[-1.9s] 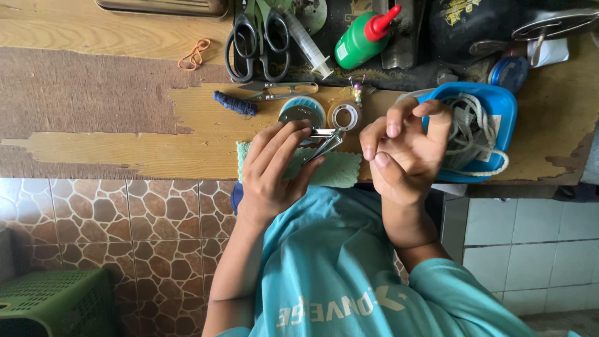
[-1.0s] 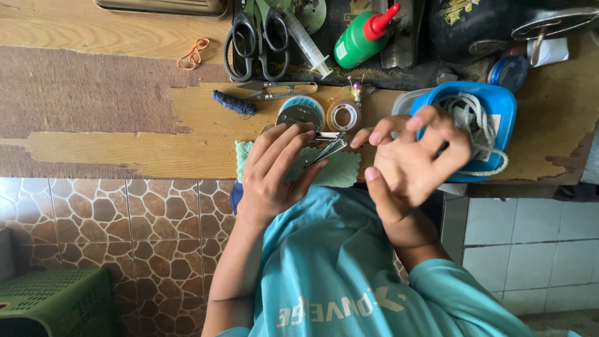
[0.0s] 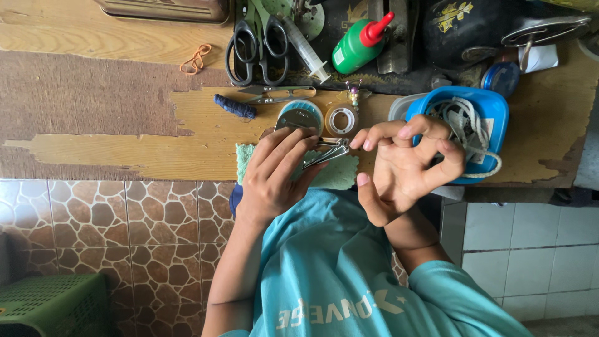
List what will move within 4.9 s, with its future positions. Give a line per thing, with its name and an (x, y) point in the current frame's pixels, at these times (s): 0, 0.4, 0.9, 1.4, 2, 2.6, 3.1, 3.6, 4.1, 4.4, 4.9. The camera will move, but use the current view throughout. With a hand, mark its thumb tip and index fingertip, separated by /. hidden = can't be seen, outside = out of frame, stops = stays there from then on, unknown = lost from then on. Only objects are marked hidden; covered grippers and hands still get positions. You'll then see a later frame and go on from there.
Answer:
left hand: (323, 161)/(312, 136) (322, 161)/(313, 135) (317, 158)/(311, 137) (315, 154)/(307, 139) (315, 156)/(308, 137) (319, 156)/(313, 136) (318, 158)/(312, 137) (318, 157)/(313, 137) (315, 155)/(313, 140) stops
right hand: (360, 171)/(443, 140) (360, 171)/(442, 143) (360, 170)/(440, 143) (359, 174)/(437, 149) (358, 173)/(436, 154) (357, 166)/(408, 180) (357, 168)/(408, 181) (353, 168)/(397, 189) (355, 166)/(406, 185) (355, 168)/(417, 185) (357, 163)/(408, 182)

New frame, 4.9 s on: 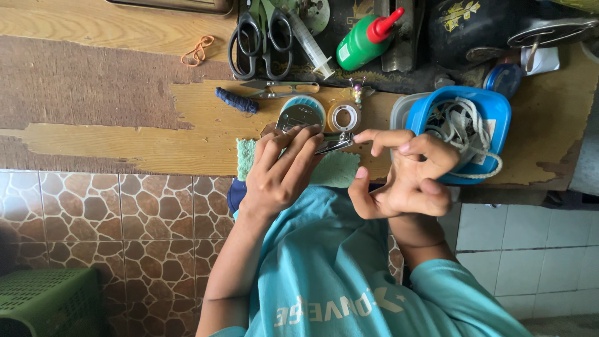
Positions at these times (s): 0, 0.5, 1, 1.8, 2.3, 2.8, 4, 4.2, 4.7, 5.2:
silver nail clipper: (332, 142) (333, 139) (332, 135) (330, 137) (312, 149) (313, 148) (330, 154) (331, 151) stops
left hand: (318, 149)/(315, 133) (322, 150)/(319, 130) (318, 147)/(319, 129) (313, 146)/(314, 130) (312, 154)/(298, 134) (318, 158)/(304, 133) (329, 162)/(316, 136) (329, 160)/(317, 137) (328, 157)/(320, 138) (324, 155)/(317, 137)
right hand: (361, 161)/(418, 181) (358, 156)/(384, 189) (356, 155)/(370, 186) (358, 166)/(399, 188) (404, 199)/(477, 111) (386, 197)/(464, 103) (363, 169)/(463, 166) (363, 163)/(447, 162) (362, 161)/(440, 164) (363, 160)/(429, 166)

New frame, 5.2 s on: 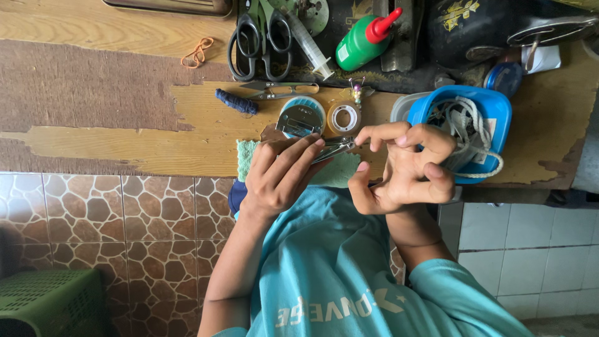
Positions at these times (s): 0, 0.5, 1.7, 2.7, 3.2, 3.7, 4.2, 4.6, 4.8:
silver nail clipper: (333, 148) (330, 147) (333, 140) (221, 124) (183, 128) stops
left hand: (325, 156)/(317, 138) (318, 153)/(311, 140) (321, 148)/(317, 133) (231, 131)/(200, 123) (193, 124)/(159, 115) (193, 124)/(153, 115) (315, 152)/(311, 136) (356, 149)/(353, 79) (345, 158)/(350, 87)
right hand: (364, 161)/(430, 167) (368, 161)/(434, 169) (358, 154)/(370, 174) (311, 174)/(308, 165) (306, 169)/(302, 163) (320, 183)/(320, 169) (338, 179)/(339, 157) (348, 200)/(347, 120) (346, 167)/(352, 82)

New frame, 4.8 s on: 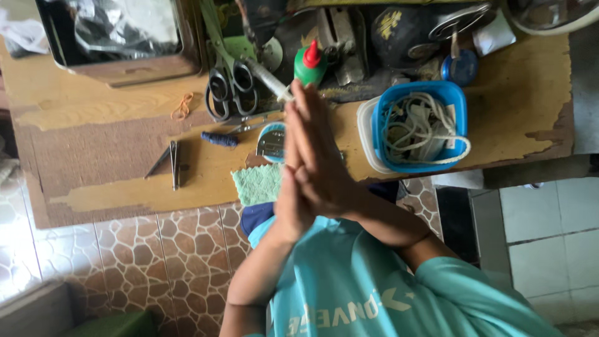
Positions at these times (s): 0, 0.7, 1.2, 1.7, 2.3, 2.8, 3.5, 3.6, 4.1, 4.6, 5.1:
left hand: (282, 167)/(288, 109) (280, 187)/(277, 160) (291, 192)/(282, 163) (255, 161)/(255, 159) (263, 160)/(261, 157) (272, 165)/(269, 162) (293, 187)/(287, 171) (296, 185)/(288, 175) (286, 173)/(283, 171) (286, 175)/(274, 184) (291, 178)/(286, 165)
right hand: (294, 174)/(288, 104) (314, 149)/(298, 174) (303, 200)/(291, 188) (296, 165)/(295, 161) (301, 149)/(313, 150) (284, 179)/(293, 177) (287, 177)/(298, 167) (288, 180)/(299, 160) (288, 175)/(300, 155) (283, 180)/(294, 158) (293, 172)/(304, 151)

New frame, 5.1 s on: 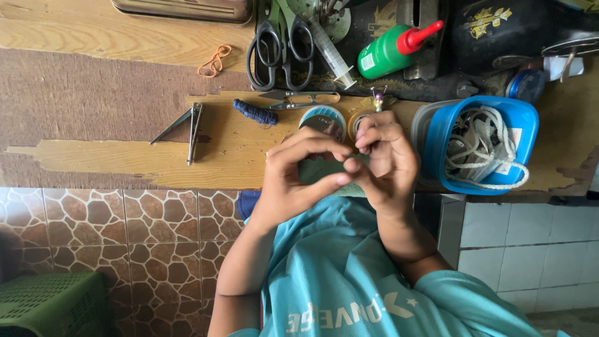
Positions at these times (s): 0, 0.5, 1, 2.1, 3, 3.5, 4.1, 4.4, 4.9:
tangled white cord: (482, 146) (482, 146) (482, 146) (482, 146) (482, 146) (482, 146) (482, 146) (482, 146) (465, 133)
left hand: (344, 171)/(343, 155) (345, 172)/(336, 166) (338, 175)/(324, 176) (327, 153)/(314, 158) (335, 142)/(327, 130) (380, 141)/(388, 126) (447, 169)/(462, 144) (445, 165)/(458, 136) (445, 168)/(456, 139)
right hand: (348, 164)/(362, 142) (342, 165)/(362, 145) (335, 168)/(362, 152) (349, 155)/(363, 149) (371, 150)/(371, 136) (461, 173)/(466, 169) (460, 150)/(489, 122) (448, 158)/(466, 132) (447, 166)/(469, 140)

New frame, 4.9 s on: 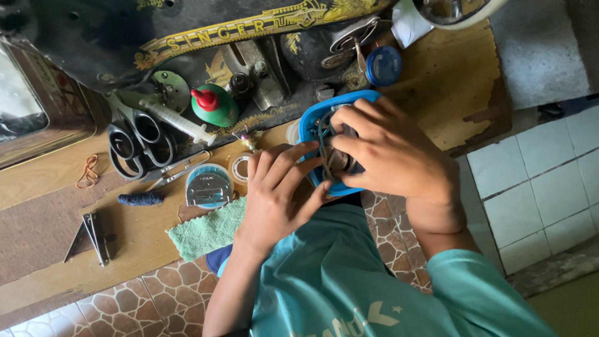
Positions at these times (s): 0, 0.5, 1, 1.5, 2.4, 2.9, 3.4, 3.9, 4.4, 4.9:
tangled white cord: (329, 145) (332, 144) (346, 141) (344, 143) (345, 163) stops
small round metal disc: hidden hidden hidden hidden (263, 197) (198, 229) (224, 221) (221, 225) (220, 229) (217, 217)
left hand: (327, 184)/(317, 157) (325, 183)/(315, 155) (313, 177)/(312, 152) (318, 180)/(313, 167) (253, 205)/(247, 200) (186, 242)/(188, 234) (206, 239)/(201, 236) (209, 239)/(203, 243) (221, 254)/(201, 247) (213, 244)/(185, 218)
right hand: (338, 176)/(342, 146) (341, 156)/(342, 147) (351, 152)/(353, 139) (341, 174)/(348, 160) (419, 184)/(408, 180) (233, 251)/(229, 234) (239, 222)/(236, 205) (235, 238)/(223, 203) (231, 238)/(220, 203) (232, 223)/(223, 189)

